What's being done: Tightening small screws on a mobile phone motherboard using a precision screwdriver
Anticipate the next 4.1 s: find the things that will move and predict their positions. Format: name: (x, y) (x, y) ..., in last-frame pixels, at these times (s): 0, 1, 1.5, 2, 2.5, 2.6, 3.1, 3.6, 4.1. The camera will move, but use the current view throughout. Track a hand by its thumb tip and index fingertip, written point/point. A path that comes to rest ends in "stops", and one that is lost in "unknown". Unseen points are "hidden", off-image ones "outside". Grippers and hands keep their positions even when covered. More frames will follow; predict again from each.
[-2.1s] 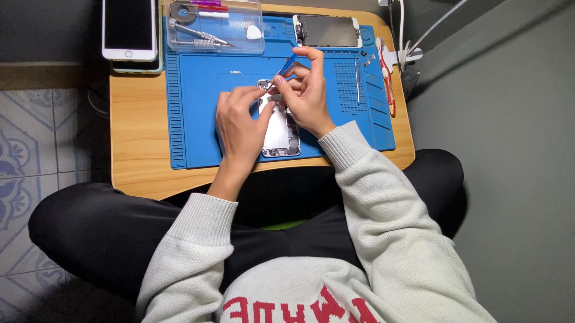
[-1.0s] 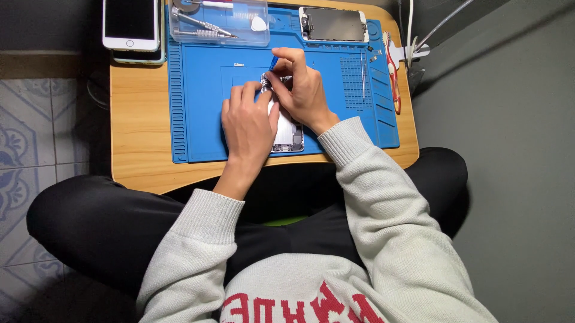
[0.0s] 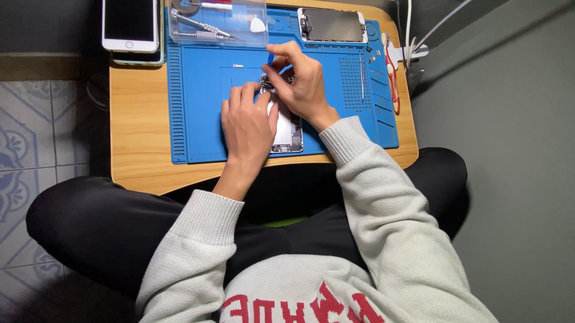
right hand: (265, 66)/(269, 51) (261, 61)/(266, 61) (263, 58)/(261, 47) (263, 61)/(268, 60) (265, 59)/(269, 60) (265, 60)/(269, 58) (265, 60)/(266, 55) (267, 65)/(262, 51) (278, 63)/(278, 54)

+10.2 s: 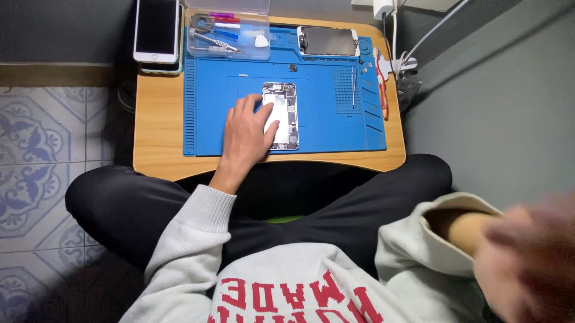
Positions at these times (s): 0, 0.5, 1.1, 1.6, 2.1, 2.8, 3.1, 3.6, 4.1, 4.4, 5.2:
metal tweezers: (353, 90) (350, 79) (350, 75) (318, 76) (258, 78) (258, 78) (254, 77) (255, 77) (254, 79) (270, 82) (295, 89)
small silver metal bracket: (243, 74) (243, 74) (243, 74) (243, 74) (243, 74) (245, 72) (241, 74) (242, 72) (240, 75) (259, 79) (275, 90)
left hand: (276, 122)/(270, 106) (15, 143)/(25, 139) (10, 209)/(16, 205) (213, 86)/(214, 76) (243, 90)/(236, 77) (242, 93)/(238, 81) (243, 92)/(237, 80) (243, 92)/(238, 78) (239, 82)/(240, 78) (253, 81)/(253, 81) (270, 92)/(269, 94)
right hand: (497, 250)/(479, 216) (342, 75)/(354, 76) (349, 80)/(352, 75) (318, 84)/(317, 77) (264, 80)/(261, 75) (264, 78)/(259, 76) (262, 77)/(257, 75) (264, 79)/(259, 74) (265, 79)/(258, 77) (280, 82)/(273, 82) (278, 97)/(278, 98)

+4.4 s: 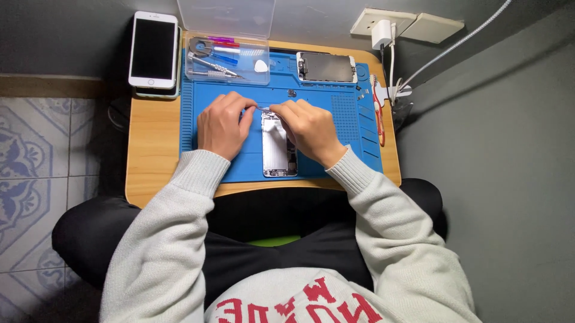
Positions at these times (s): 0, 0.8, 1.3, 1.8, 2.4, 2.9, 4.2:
metal tweezers: (270, 110) (294, 115) (295, 114) (289, 130) (283, 114) stops
small silver metal bracket: (259, 108) (275, 118) (275, 119) (272, 119) (268, 115) stops
left hand: (252, 108)/(252, 108) (269, 119)/(268, 121) (271, 121)/(271, 121) (267, 121)/(269, 122) stops
right hand: (281, 112)/(274, 111) (276, 123)/(277, 125) (276, 124)/(276, 122) (277, 123)/(275, 120) (277, 114)/(275, 111) stops

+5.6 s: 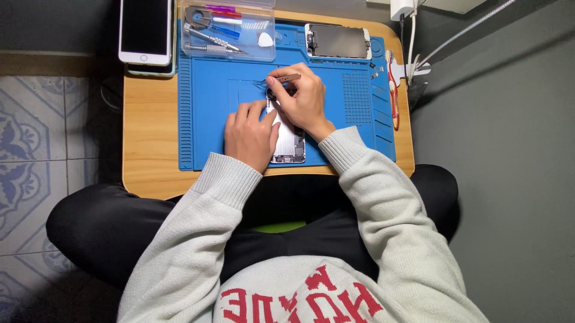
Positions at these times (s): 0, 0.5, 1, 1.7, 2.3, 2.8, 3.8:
metal tweezers: (281, 79) (280, 79) (284, 81) (308, 124) (340, 100) (324, 130) (316, 135)
small silver metal bracket: hidden hidden hidden (280, 114) (284, 114) (288, 114) (292, 113)
left hand: (277, 125)/(274, 115) (276, 125)/(273, 115) (275, 122)/(272, 115) (277, 116)/(279, 114) (270, 105)/(274, 107) (279, 109)/(284, 108) (286, 112)/(289, 110)
right hand: (270, 78)/(270, 76) (269, 79)/(270, 78) (272, 79)/(272, 79) (302, 121)/(301, 121) (327, 100)/(324, 97) (304, 120)/(303, 119) (302, 126)/(299, 126)

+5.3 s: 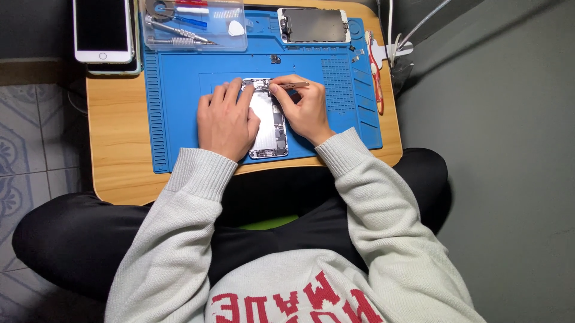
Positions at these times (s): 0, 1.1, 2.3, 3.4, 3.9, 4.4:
metal tweezers: (289, 85) (286, 84) (287, 85) (354, 68) (349, 75) (342, 79)
right hand: (273, 85)/(270, 86) (271, 85)/(268, 85) (272, 84)/(269, 86) (352, 62)/(349, 55) (345, 77)/(346, 69) (236, 31)/(234, 30)

